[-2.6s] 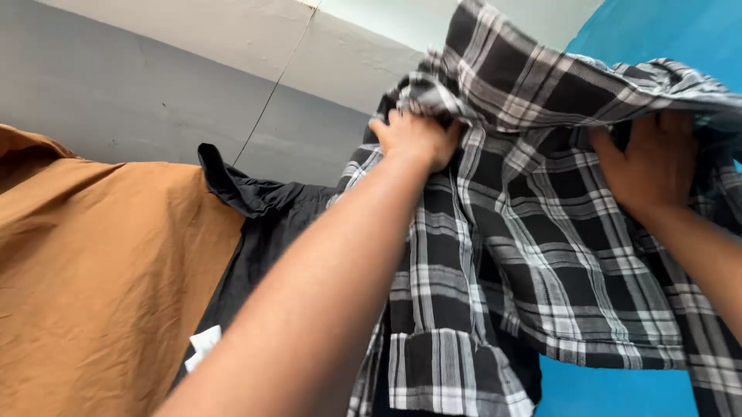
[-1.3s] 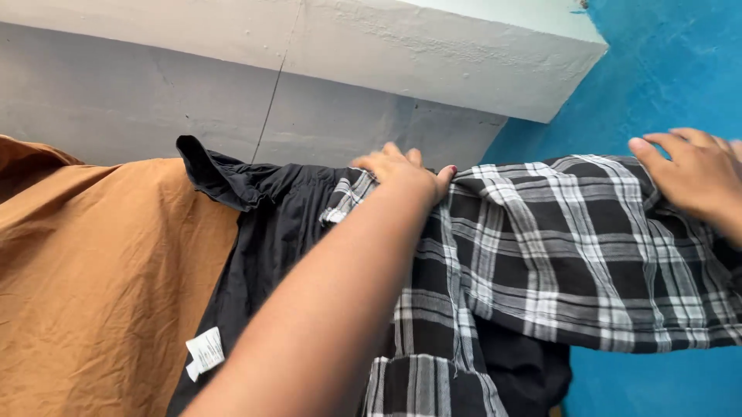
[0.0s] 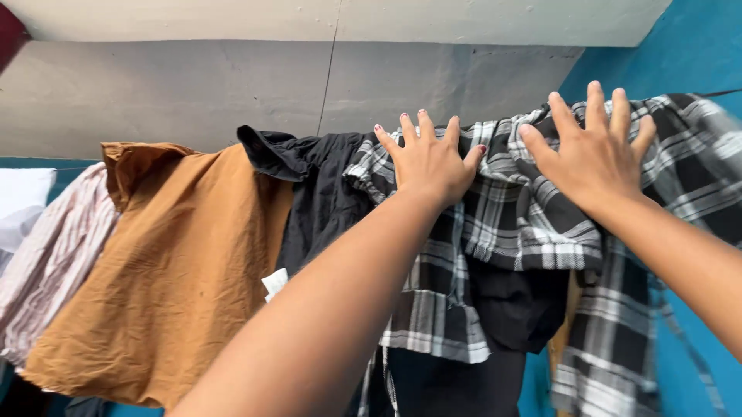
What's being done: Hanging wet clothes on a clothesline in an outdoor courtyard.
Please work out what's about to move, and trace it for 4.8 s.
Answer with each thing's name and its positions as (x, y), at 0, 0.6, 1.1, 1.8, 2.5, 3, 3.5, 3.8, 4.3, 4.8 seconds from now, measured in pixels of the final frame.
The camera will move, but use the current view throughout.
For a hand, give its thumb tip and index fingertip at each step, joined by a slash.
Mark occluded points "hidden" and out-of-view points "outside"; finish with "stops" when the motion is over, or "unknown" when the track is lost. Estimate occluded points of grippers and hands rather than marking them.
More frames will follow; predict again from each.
black and white plaid shirt: (527, 220) (512, 219) (512, 219) hidden hidden hidden hidden hidden hidden hidden
left hand: (480, 151)/(451, 119) (403, 220)/(368, 159) (136, 317)/(96, 235) outside unknown
right hand: (525, 136)/(557, 99) (419, 207)/(446, 153) (217, 294)/(276, 227) outside unknown

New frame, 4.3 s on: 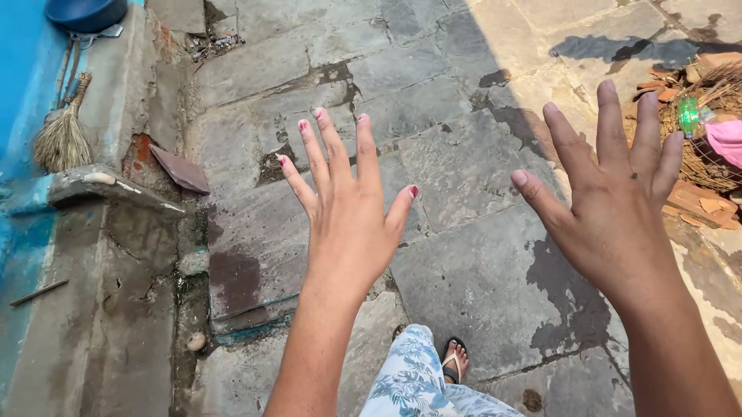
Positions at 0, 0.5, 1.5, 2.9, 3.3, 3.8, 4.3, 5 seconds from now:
left hand: (411, 190)/(359, 117) (377, 49)/outside outside outside outside outside outside outside
right hand: (515, 179)/(548, 112) (443, 38)/outside outside outside outside outside outside outside

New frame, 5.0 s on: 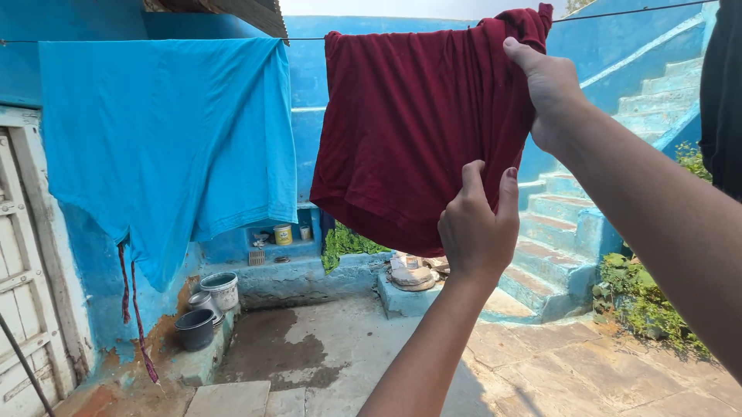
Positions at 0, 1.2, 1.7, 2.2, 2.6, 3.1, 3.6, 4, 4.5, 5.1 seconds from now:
maroon T-shirt: (423, 133) (536, 225) (546, 275) (490, 254) (517, 295) (581, 284) (565, 268) (503, 245) (486, 259) (504, 131)
left hand: (509, 170)/(483, 166) (509, 224)/(507, 207) (458, 155)/(452, 149) (432, 133)/(431, 134) (432, 273)/(383, 275) (499, 223)/(480, 201) (510, 250)/(497, 255) (408, 132)/(415, 128) (353, 150)/(365, 140) (412, 109)/(344, 60)
right hand: (504, 49)/(499, 62) (537, 210)/(546, 195) (589, 202)/(655, 189) (586, 198)/(634, 197) (541, 172)/(560, 160) (537, 138)/(563, 103) (572, 142)/(591, 116) (577, 191)/(575, 175) (586, 177)/(600, 191) (577, 95)/(667, 22)

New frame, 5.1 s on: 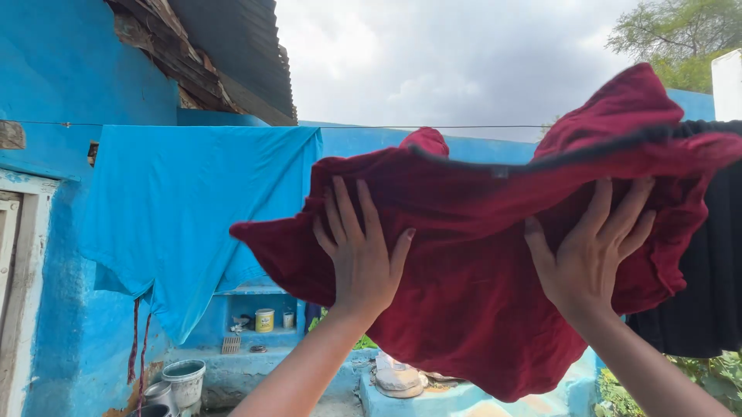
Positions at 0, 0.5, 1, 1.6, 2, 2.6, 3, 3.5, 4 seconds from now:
maroon T-shirt: (475, 261) (485, 230) (499, 253) (464, 240) (462, 247) (475, 230) (457, 227) (432, 230) (424, 243)
left hand: (405, 225)/(353, 184) (353, 131)/(327, 87) (397, 169)/(380, 160) (357, 128)/(356, 127) (363, 158)/(360, 161) (379, 170)/(363, 154) (369, 165)/(349, 162) (354, 143)/(334, 119) (359, 174)/(344, 166)
right hand: (539, 226)/(598, 182) (560, 128)/(581, 93) (527, 160)/(535, 136) (499, 160)/(527, 184) (494, 183)/(531, 213) (513, 141)/(518, 146) (467, 126)/(480, 137) (441, 154)/(450, 150) (435, 180)/(451, 197)

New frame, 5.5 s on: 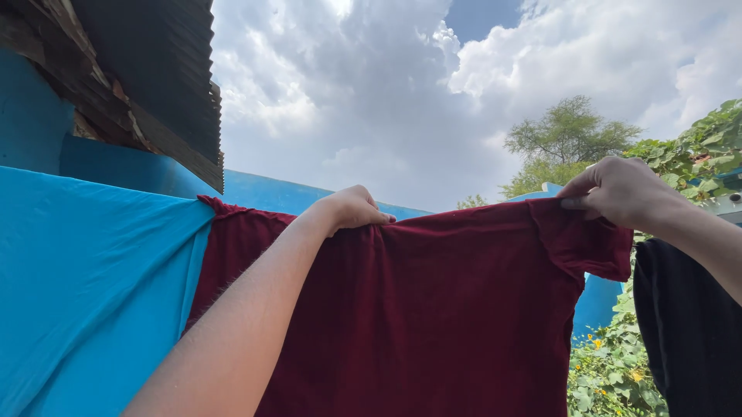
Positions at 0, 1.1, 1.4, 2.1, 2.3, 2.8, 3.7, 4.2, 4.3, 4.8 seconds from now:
maroon T-shirt: (417, 319) (273, 312) (283, 229) (289, 322) stops
black long-sleeved top: (693, 330) (693, 330) (693, 330) outside outside (678, 352) (649, 365) (687, 391) (684, 391) (725, 386)
left hand: (392, 222)/(371, 227) (229, 224)/(218, 218) (280, 163)/(288, 151) (697, 242)/(664, 229) (597, 188)/(583, 193) (492, 150)/(456, 165) (434, 261)/(449, 260) (647, 240)/(618, 236) (707, 274)/(661, 259) outside/(681, 266)
right hand: (561, 209)/(553, 202) (320, 253)/(343, 228) (397, 209)/(414, 171) outside (693, 229)/(709, 186) (569, 267)/(586, 254) (559, 289)/(579, 275) (575, 297)/(597, 274) (598, 304)/(611, 274) outside

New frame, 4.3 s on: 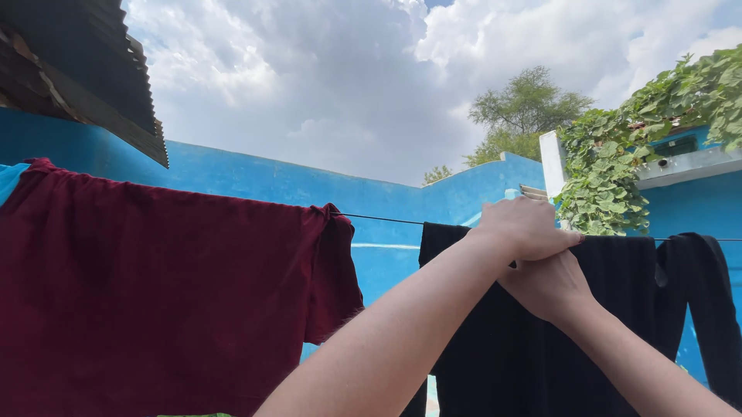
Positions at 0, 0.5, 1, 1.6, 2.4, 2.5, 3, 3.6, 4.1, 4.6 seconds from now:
maroon T-shirt: (162, 301) (162, 301) (162, 301) (162, 301) (162, 301) (162, 301) (90, 288) (72, 266) (103, 252) hidden
black long-sleeved top: (545, 336) (575, 329) (524, 334) (533, 334) (491, 303) (496, 290) (372, 332) (330, 311) (332, 274) (332, 274)
left hand: (576, 234)/(548, 222) (612, 214)/(562, 227) (588, 244)/(548, 259) (532, 204)/(511, 214) (384, 180)/(362, 166) (415, 185)/(394, 158) (307, 227)/(270, 195) (274, 209)/(242, 169) (438, 339)/(401, 263) outside/(579, 397)
right hand: (490, 265)/(505, 238) (700, 294)/(731, 285) (646, 218)/(637, 217) (585, 211)/(592, 235) (593, 196)/(601, 196) (564, 196)/(586, 179) (416, 252)/(433, 203) (379, 249)/(396, 190) (447, 341)/(457, 280) outside

